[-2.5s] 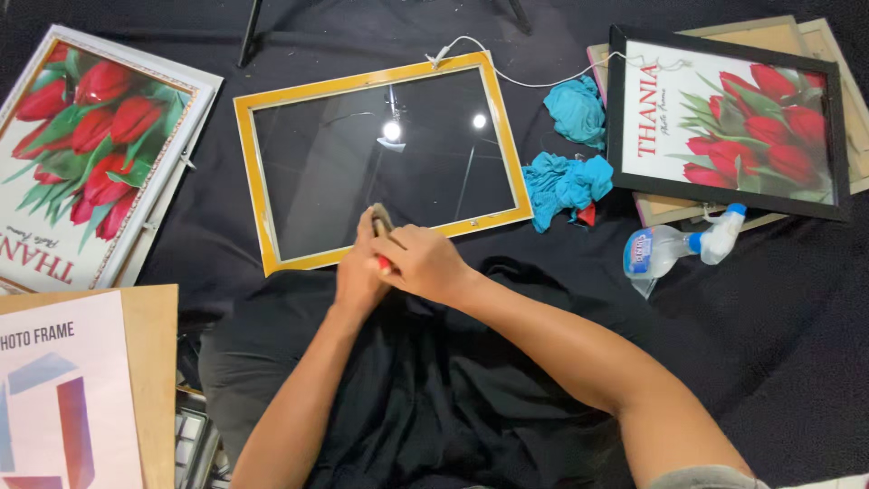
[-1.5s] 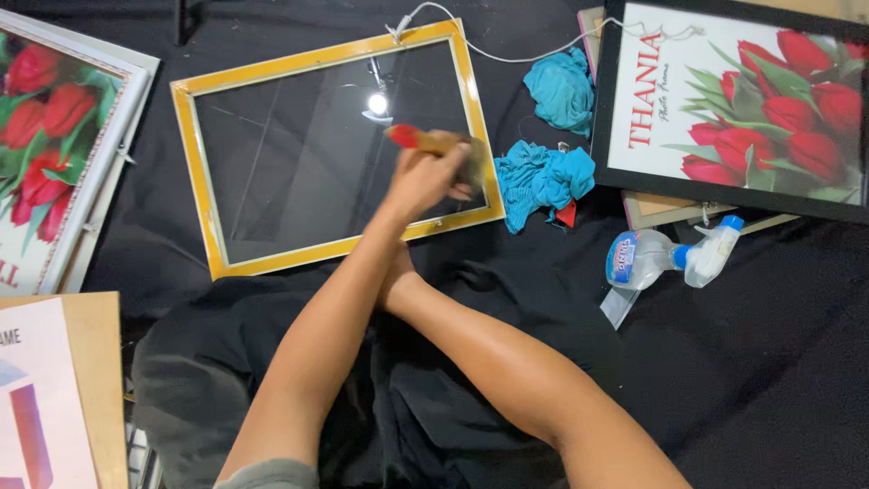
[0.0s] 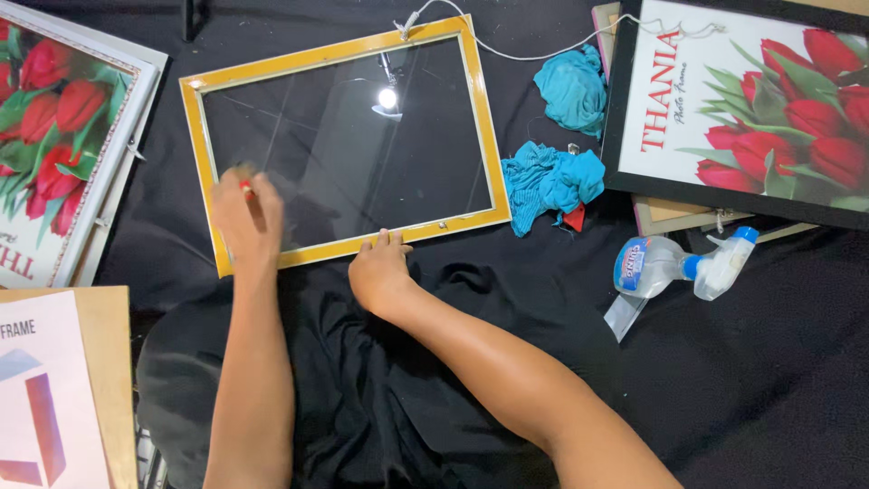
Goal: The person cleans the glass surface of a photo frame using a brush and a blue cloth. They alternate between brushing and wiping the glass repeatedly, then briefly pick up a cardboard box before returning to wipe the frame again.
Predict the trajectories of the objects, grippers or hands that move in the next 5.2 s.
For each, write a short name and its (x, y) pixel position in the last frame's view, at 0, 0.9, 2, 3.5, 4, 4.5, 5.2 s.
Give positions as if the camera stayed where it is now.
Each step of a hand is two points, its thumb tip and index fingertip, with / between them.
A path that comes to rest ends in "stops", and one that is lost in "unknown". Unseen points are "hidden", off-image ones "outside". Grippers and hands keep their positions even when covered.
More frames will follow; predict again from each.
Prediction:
paintbrush with red-tipped handle: (250, 198) (282, 191) (445, 157) (310, 119) (286, 96) (416, 81) (473, 174)
left hand: (264, 174)/(254, 179) (306, 189)/(286, 178) (468, 159)/(458, 144) (332, 131)/(315, 116) (310, 92)/(298, 92) (433, 90)/(428, 92) (489, 192)/(488, 193)
right hand: (364, 276)/(370, 239) (360, 281)/(366, 258) (351, 282)/(355, 276) (350, 285)/(359, 241) (345, 284)/(353, 242) (342, 285)/(358, 233) (352, 278)/(352, 247)

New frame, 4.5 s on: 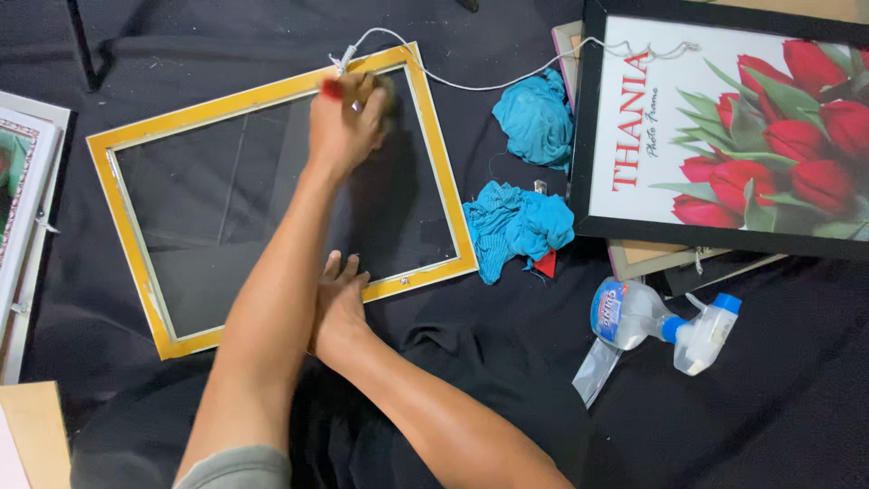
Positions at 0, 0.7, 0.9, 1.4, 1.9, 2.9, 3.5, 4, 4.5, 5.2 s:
paintbrush with red-tipped handle: (356, 94) (425, 194) (307, 169) (380, 203) (514, 149) (313, 235) (270, 269) (199, 83) (463, 29) (302, 227)
yellow photo frame with glass: (284, 202) (284, 202) (284, 202) (284, 202) (305, 160) (298, 177) stops
left hand: (375, 102)/(371, 104) (444, 213)/(444, 212) (332, 169)/(314, 146) (298, 256)/(288, 217) (241, 240)/(210, 246) (284, 292)/(208, 219) (285, 290)/(215, 218) (291, 301)/(217, 225) (291, 293)/(216, 222) (288, 291)/(211, 220)
right hand: (295, 322)/(310, 262) (306, 312)/(306, 276) (317, 301)/(343, 271) (363, 225)/(365, 206) (502, 137)/(518, 133) (303, 241)/(301, 229) (257, 261)/(263, 259) (174, 76)/(183, 81) outside (299, 226)/(295, 219)

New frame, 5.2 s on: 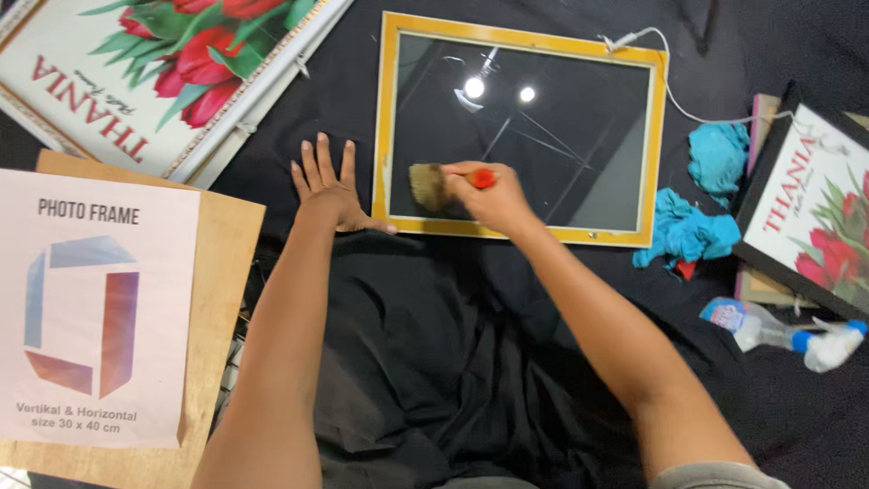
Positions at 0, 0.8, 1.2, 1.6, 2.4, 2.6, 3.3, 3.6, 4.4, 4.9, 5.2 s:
paintbrush with red-tipped handle: (451, 182) (514, 201) (644, 211) (669, 191) (429, 211) (519, 201) (644, 200) (656, 211) (438, 180) (450, 43) (551, 74)
left hand: (395, 235)/(346, 143) (390, 230)/(340, 136) (378, 231)/(330, 138) (368, 236)/(321, 142) (388, 214)/(335, 134) (389, 211)/(339, 134) (379, 215)/(328, 136) (375, 217)/(324, 138) (397, 213)/(341, 138) (407, 221)/(350, 147) (405, 226)/(350, 149)
right hand: (452, 180)/(446, 172) (523, 202)/(520, 191) (654, 196)/(652, 191) (659, 185)/(657, 183) (437, 217)/(435, 202) (526, 206)/(524, 195) (665, 193)/(660, 195) (671, 198)/(673, 203) (438, 168)/(440, 174) (449, 36)/(445, 49) (566, 58)/(561, 66)

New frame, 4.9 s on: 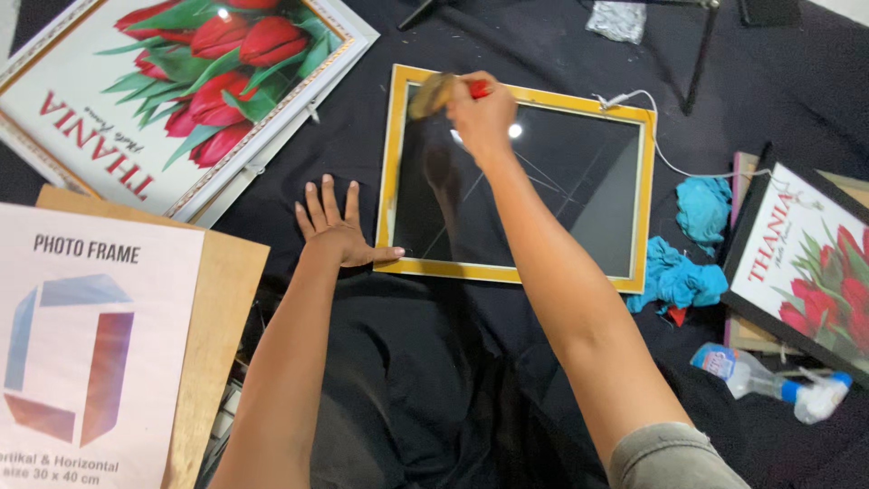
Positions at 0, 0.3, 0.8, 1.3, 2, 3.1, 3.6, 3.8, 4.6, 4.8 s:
paintbrush with red-tipped handle: (449, 92) (542, 123) (660, 124) (668, 222) (521, 239) (482, 244) (609, 186) (451, 236) (453, 128) (572, 133)
left hand: (402, 256)/(349, 182) (400, 261)/(348, 184) (397, 260)/(344, 185) (395, 256)/(342, 181) (394, 208)/(355, 173) (402, 224)/(354, 178) (407, 248)/(353, 178) (404, 249)/(351, 180) (397, 261)/(345, 186) (397, 260)/(345, 188)
right hand: (449, 86)/(445, 98) (556, 110)/(551, 116) (675, 110)/(673, 115) (670, 214)/(672, 214) (514, 250)/(516, 238) (498, 254)/(492, 242) (616, 184)/(613, 180) (464, 240)/(458, 232) (459, 122)/(458, 118) (586, 121)/(584, 125)

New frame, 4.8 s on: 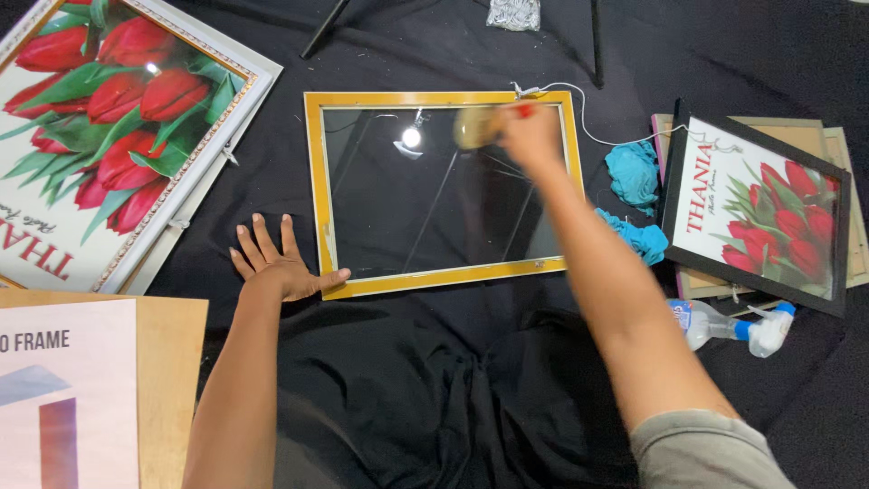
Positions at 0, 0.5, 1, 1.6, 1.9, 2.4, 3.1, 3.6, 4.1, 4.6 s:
paintbrush with red-tipped handle: (493, 121) (556, 180) (504, 229) (351, 144) (381, 116) (556, 149) (392, 240) (580, 207) (402, 227) (461, 191)
left hand: (348, 278)/(283, 217) (343, 276)/(277, 213) (347, 275)/(279, 202) (361, 280)/(294, 209) (354, 286)/(287, 213) (336, 293)/(269, 220) (343, 274)/(276, 202) (353, 269)/(286, 199) stops
right hand: (502, 107)/(503, 112) (562, 173)/(561, 177) (500, 225)/(503, 220) (348, 120)/(361, 139) (390, 105)/(389, 108) (562, 139)/(563, 140) (384, 254)/(386, 239) (581, 197)/(581, 196) (410, 231)/(407, 225) (466, 194)/(463, 187)

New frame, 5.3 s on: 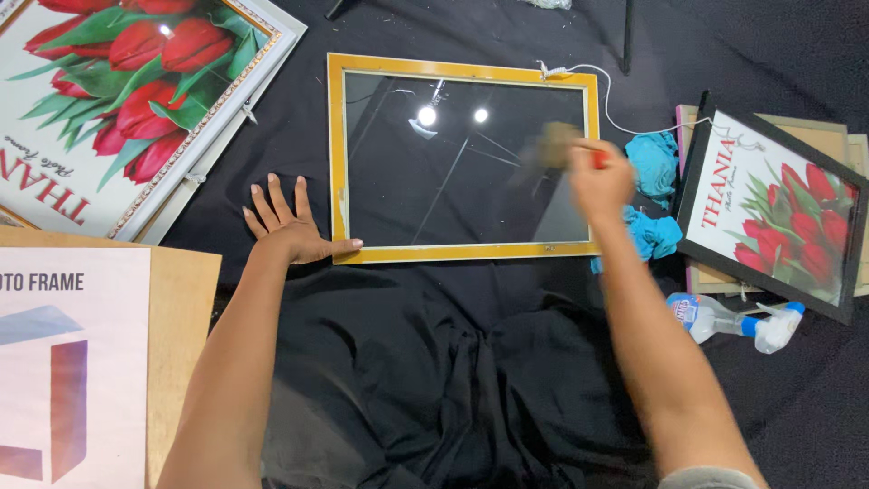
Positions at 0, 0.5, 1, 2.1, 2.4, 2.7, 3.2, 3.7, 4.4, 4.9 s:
paintbrush with red-tipped handle: (573, 151) (495, 156) (432, 149) (432, 137) (610, 135) (448, 104) (560, 118) (377, 90) (599, 112) (600, 213)
right hand: (578, 145)/(579, 140) (506, 154)/(502, 151) (437, 152)/(432, 147) (445, 128)/(438, 127) (617, 122)/(615, 126) (459, 97)/(454, 96) (570, 109)/(565, 107) (379, 83)/(378, 84) (609, 101)/(611, 105) (598, 207)/(602, 204)

